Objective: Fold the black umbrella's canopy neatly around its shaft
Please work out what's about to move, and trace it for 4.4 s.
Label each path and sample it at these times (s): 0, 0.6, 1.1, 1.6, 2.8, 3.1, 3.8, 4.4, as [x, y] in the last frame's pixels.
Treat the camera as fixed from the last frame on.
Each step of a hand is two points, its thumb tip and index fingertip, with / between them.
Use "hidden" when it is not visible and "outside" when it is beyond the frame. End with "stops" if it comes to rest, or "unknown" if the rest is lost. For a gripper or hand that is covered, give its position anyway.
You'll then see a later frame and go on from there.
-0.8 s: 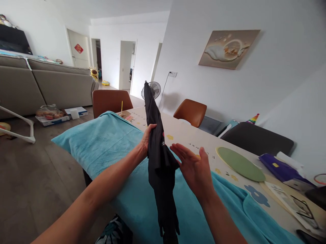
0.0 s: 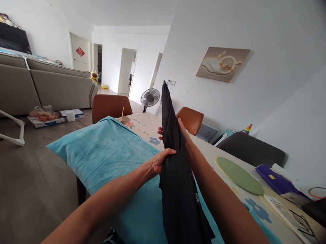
black umbrella with yellow handle: [177, 183] [181, 179] [186, 182] [160, 189] [171, 196] [169, 196] [163, 199] [170, 194]
left hand: [175, 153]/[181, 157] [180, 160]/[188, 163] [176, 172]/[186, 167] [151, 127]/[160, 131] [161, 131]/[167, 138] [167, 139]/[167, 144] [166, 141]/[163, 143] [168, 142]/[166, 147]
right hand: [181, 117]/[163, 125] [168, 125]/[165, 130] [174, 128]/[173, 132] [151, 146]/[149, 151] [160, 169]/[158, 173] [166, 161]/[158, 168] [156, 193]/[159, 195] [168, 170]/[157, 176]

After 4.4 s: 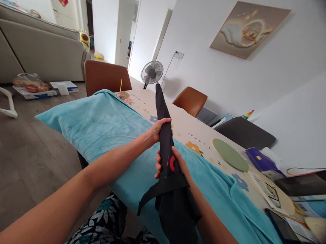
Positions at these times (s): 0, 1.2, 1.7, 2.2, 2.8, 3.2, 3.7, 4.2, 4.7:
black umbrella with yellow handle: [169, 168] [168, 166] [166, 167] [178, 166] [175, 163] [175, 164] [173, 163] [172, 164] [174, 166]
left hand: [171, 120]/[169, 125] [173, 119]/[171, 123] [171, 121]/[169, 124] [182, 128]/[181, 132] [186, 129]/[180, 131] [183, 131]/[178, 133] [182, 132]/[177, 133] [182, 132]/[177, 133] [182, 134]/[177, 138]
right hand: [169, 147]/[158, 152] [167, 155]/[160, 154] [160, 163]/[160, 160] [176, 150]/[167, 155] [168, 163]/[168, 164] [175, 155]/[163, 159] [188, 185]/[178, 172] [196, 164]/[196, 166] [186, 157]/[187, 160]

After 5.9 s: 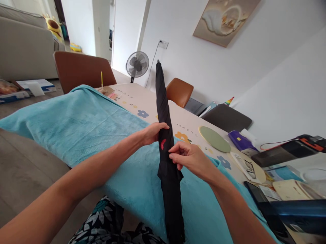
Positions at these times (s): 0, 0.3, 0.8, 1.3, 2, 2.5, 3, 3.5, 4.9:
black umbrella with yellow handle: [167, 155] [168, 153] [174, 151] [163, 154] [169, 157] [170, 155] [177, 156] [179, 152] [176, 149]
left hand: [169, 128]/[170, 130] [171, 128]/[171, 130] [167, 116]/[175, 125] unknown
right hand: [170, 154]/[170, 155] [167, 151]/[172, 146] [178, 149]/[166, 151] [165, 150]/[158, 158] [169, 152]/[161, 155] [165, 150]/[164, 154] [172, 144]/[171, 148] [173, 141]/[171, 145] [181, 137]/[176, 138]

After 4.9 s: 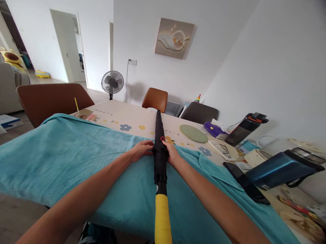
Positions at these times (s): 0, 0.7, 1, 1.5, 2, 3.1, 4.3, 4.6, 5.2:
black umbrella with yellow handle: [160, 152] [150, 148] [150, 146] [154, 148] [155, 148] [153, 143] [150, 143] [151, 142] [148, 133]
left hand: [154, 147]/[155, 143] [153, 138]/[155, 148] [158, 149]/[154, 150] [159, 155]/[156, 153] [160, 155]/[156, 153] [140, 132]/[140, 132] [126, 174]/[127, 161] [131, 168]/[126, 159] [123, 150]/[121, 150]
right hand: [162, 141]/[159, 143] [163, 135]/[163, 136] [160, 132]/[161, 136] [161, 137]/[162, 139] [161, 138]/[162, 140] [173, 125]/[172, 123] [167, 140]/[171, 136] [167, 140]/[170, 138] [173, 138]/[173, 139]

